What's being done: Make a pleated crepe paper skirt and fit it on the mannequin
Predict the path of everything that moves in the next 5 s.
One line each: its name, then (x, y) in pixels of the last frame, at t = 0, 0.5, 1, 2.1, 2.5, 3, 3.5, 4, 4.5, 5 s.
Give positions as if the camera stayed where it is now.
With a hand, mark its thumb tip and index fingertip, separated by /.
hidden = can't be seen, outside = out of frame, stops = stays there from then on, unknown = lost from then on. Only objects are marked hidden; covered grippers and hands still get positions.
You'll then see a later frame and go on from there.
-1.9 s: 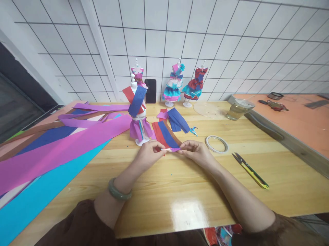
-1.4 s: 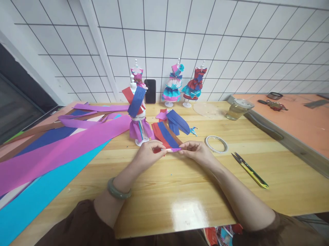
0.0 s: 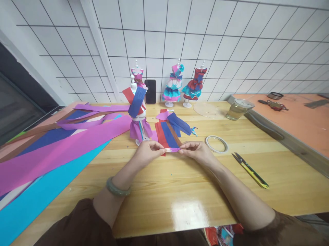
red, blue and brown striped crepe paper strip: (168, 137) (168, 137) (169, 138) (168, 138) (169, 138) (168, 138) (168, 138) (167, 138) (172, 141) (170, 145)
left hand: (167, 150)/(165, 151) (167, 152)/(165, 153) (166, 150)/(165, 150) (168, 149)/(170, 150) (172, 157)/(170, 149) (168, 152)/(168, 152) (168, 149)/(165, 151) (168, 148)/(163, 147) (175, 161)/(182, 148) (171, 150)/(174, 148)
right hand: (180, 152)/(180, 150) (180, 152)/(181, 150) (180, 151)/(181, 149) (181, 152)/(181, 151) (181, 151)/(181, 150) (181, 150)/(181, 149) (180, 149)/(181, 149) (182, 148)/(183, 144) (184, 147)/(183, 146) (185, 144)/(180, 145)

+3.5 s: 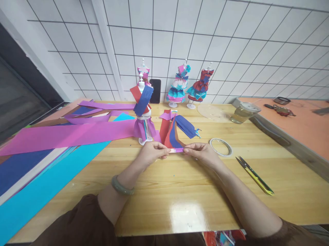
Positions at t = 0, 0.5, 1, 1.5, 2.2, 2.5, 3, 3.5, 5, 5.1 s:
red, blue and brown striped crepe paper strip: (172, 138) (171, 139) (176, 141) (174, 146) (175, 155) (175, 157) (173, 162) (172, 168) (186, 181) (186, 180)
left hand: (172, 150)/(169, 151) (172, 149)/(167, 147) (179, 162)/(187, 149) (175, 151)/(178, 149) (178, 153)/(175, 141) (178, 154)/(176, 152) (167, 141)/(165, 143) (166, 142)/(164, 143) (174, 150)/(172, 151) (174, 150)/(172, 151)
right hand: (184, 150)/(184, 150) (186, 149)/(187, 145) (189, 148)/(187, 147) (190, 145)/(185, 146) (187, 152)/(184, 148) (185, 152)/(182, 148) (187, 160)/(178, 141) (182, 174)/(179, 171) (187, 147)/(186, 149) (187, 147)/(185, 149)

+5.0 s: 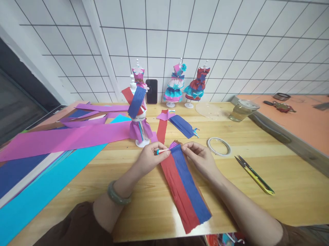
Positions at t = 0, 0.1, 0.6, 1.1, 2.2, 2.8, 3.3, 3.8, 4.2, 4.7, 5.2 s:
red, blue and brown striped crepe paper strip: (182, 183) (182, 183) (180, 189) (179, 187) (175, 192) (170, 187) (169, 184) (170, 187) (172, 192) (176, 190) (176, 190)
left hand: (170, 152)/(169, 153) (170, 152)/(168, 153) (170, 153)/(168, 154) (169, 152)/(167, 152) (171, 157)/(170, 151) (165, 148)/(164, 139) (166, 149)/(162, 137) (168, 151)/(166, 140) (168, 153)/(167, 150) (165, 152)/(164, 149) (165, 154)/(164, 150)
right hand: (183, 148)/(182, 150) (183, 148)/(182, 150) (181, 153)/(183, 150) (180, 152)/(182, 154) (179, 156)/(177, 149) (180, 153)/(179, 150) (181, 151)/(180, 149) (179, 154)/(177, 150) (179, 157)/(177, 154) (181, 155)/(177, 149) (183, 155)/(178, 150)

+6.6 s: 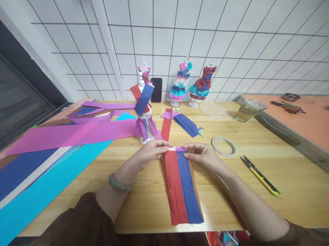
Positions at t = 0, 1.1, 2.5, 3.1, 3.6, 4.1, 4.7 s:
left hand: (171, 148)/(173, 147) (171, 150)/(173, 144) (173, 145)/(172, 140) (175, 153)/(174, 141) (172, 152)/(172, 140) (172, 154)/(173, 153) (171, 153)/(170, 147)
right hand: (185, 157)/(182, 148) (185, 154)/(182, 147) (186, 149)/(186, 152) (183, 156)/(179, 146) (184, 153)/(183, 153) (185, 155)/(184, 154) (187, 154)/(183, 150)

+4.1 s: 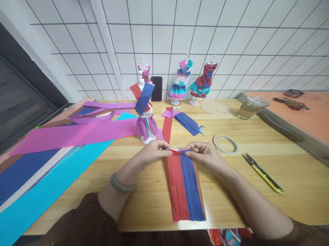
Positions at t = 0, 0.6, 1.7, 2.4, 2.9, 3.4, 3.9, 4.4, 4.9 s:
red, blue and brown striped crepe paper strip: (185, 183) (183, 178) (181, 177) (180, 173) (182, 172) (183, 170) (183, 178) stops
left hand: (174, 153)/(175, 152) (173, 151)/(171, 146) (172, 149)/(171, 147) (172, 152)/(171, 145) (172, 150)/(172, 144) (171, 142)/(171, 136) (177, 158)/(181, 142) (175, 156)/(180, 142) (176, 153)/(176, 135)
right hand: (187, 154)/(185, 152) (188, 153)/(185, 148) (187, 151)/(185, 150) (186, 154)/(185, 147) (187, 151)/(186, 148) (188, 150)/(188, 149) (185, 155)/(185, 155) (181, 163)/(177, 147) (185, 154)/(183, 153)

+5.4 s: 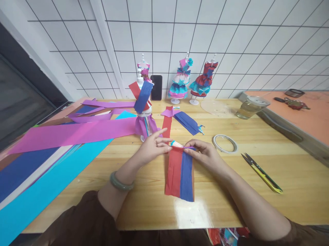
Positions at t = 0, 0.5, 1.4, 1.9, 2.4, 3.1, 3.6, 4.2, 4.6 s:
red, blue and brown striped crepe paper strip: (179, 172) (176, 174) (176, 168) (176, 168) (172, 170) (177, 168) (175, 166) stops
left hand: (172, 148)/(167, 129) (176, 153)/(175, 149) (169, 147)/(171, 143) (167, 147)/(170, 143) (169, 144)/(169, 145) (171, 146)/(172, 144) (170, 144)/(170, 141) stops

